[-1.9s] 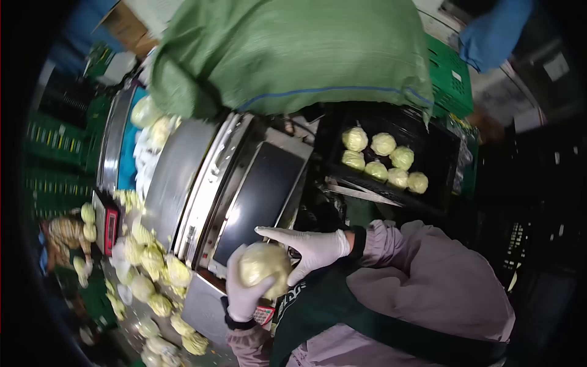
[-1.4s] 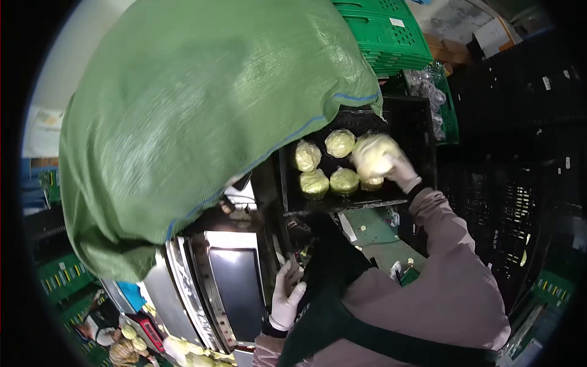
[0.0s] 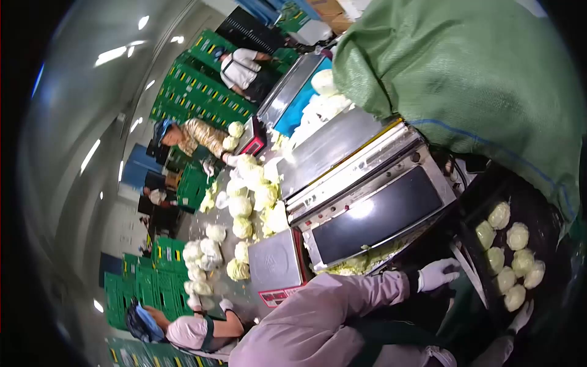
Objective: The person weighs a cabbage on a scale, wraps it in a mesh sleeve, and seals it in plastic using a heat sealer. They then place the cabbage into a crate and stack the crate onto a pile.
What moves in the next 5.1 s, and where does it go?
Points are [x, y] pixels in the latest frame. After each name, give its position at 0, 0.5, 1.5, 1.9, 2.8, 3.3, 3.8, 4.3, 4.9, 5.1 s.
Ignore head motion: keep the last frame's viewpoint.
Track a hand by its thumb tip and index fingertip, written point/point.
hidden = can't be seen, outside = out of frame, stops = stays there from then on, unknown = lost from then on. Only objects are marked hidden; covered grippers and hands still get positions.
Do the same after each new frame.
plastic-wrapped cabbage: [534, 273] [534, 273] [513, 343] hidden hidden hidden hidden hidden hidden hidden
black plastic crate of cabbages: [509, 252] [511, 259] [500, 306] [503, 348] hidden hidden hidden hidden hidden hidden
left hand: [457, 276]/[459, 266] [490, 221]/[486, 207] [502, 231]/[503, 228] [541, 229]/[545, 227] unknown
right hand: [529, 302]/[533, 299] [535, 316]/[540, 311] unknown

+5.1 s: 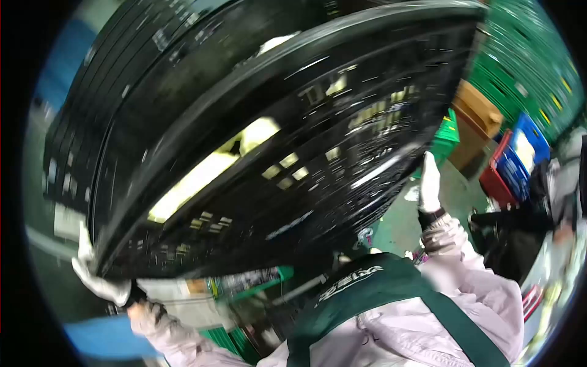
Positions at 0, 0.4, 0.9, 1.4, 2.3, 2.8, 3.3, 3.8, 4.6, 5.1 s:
empty black folding crate: hidden [319, 322] [319, 322] [328, 326] [325, 332] [325, 326] [316, 338] stops
left hand: [79, 262]/[79, 232] [254, 344]/[255, 343] [366, 352]/[361, 351] [324, 350]/[325, 351] [328, 357]/[333, 360] [324, 350]/[328, 351] [326, 358]/[324, 359] [412, 344]/[412, 342] [483, 243]/[479, 241] [457, 185]/[453, 185]
right hand: [423, 162]/[418, 153] [380, 245]/[378, 246] outside outside [266, 364]/[260, 363] [328, 332]/[325, 332] [332, 349]/[330, 348] [311, 343]/[305, 345] [418, 302]/[417, 300] [463, 275]/[460, 278]

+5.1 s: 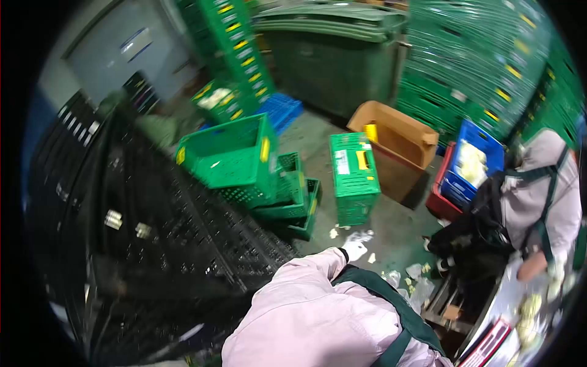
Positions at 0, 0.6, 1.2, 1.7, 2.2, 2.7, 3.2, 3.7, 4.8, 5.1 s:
left hand: [367, 251]/[365, 249] [366, 271]/[362, 272] [399, 287]/[395, 289] [436, 288]/[434, 288] [408, 307]/[405, 306] [427, 282]/[425, 280] [415, 293]/[413, 291] [415, 310]/[412, 308] [420, 303]/[417, 300] [422, 302]/[419, 298]
right hand: [407, 326]/[405, 329] [408, 303]/[404, 302] outside [335, 302]/[334, 298] [328, 267]/[320, 267] [336, 284]/[319, 288] [302, 320]/[276, 318] outside/[171, 345] [396, 366]/outside [392, 359]/outside

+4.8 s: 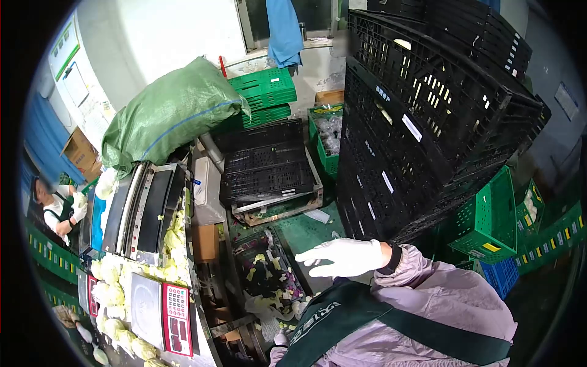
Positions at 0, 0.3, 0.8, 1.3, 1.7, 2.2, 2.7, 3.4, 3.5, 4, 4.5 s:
empty black folding crate: [266, 165] [266, 165] [266, 165] [266, 165] [266, 165] [266, 165] [259, 165] [263, 176] [269, 181] [260, 165] [264, 173]
left hand: [282, 324]/[285, 323] [282, 326]/[287, 326] [279, 330]/[280, 330] [281, 335]/[284, 335] [282, 334]/[287, 334] [256, 274]/[260, 274] [229, 165]/[230, 167] [254, 168]/[250, 168] [257, 174]/[250, 173] [217, 156]/[213, 159] [213, 148]/[207, 147]
right hand: [313, 273]/[299, 259] [315, 275]/[296, 260] [304, 220]/[284, 200] [277, 201]/[206, 100] [275, 239]/[267, 228] [268, 172]/[268, 175] [264, 167]/[267, 161] [266, 169]/[264, 168] [271, 173]/[269, 172] [291, 147]/[294, 145] [301, 122]/[303, 121]

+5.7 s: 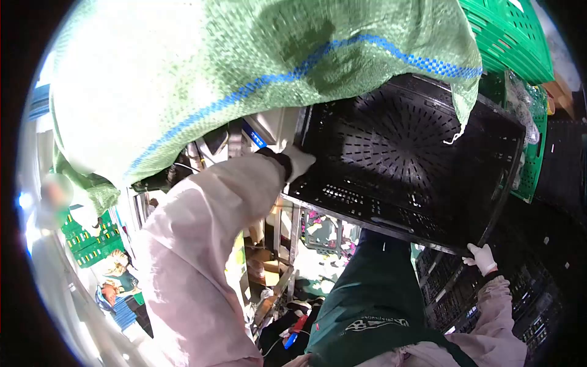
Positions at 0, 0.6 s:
left hand: [311, 160]/[294, 148] [307, 186]/[295, 186]

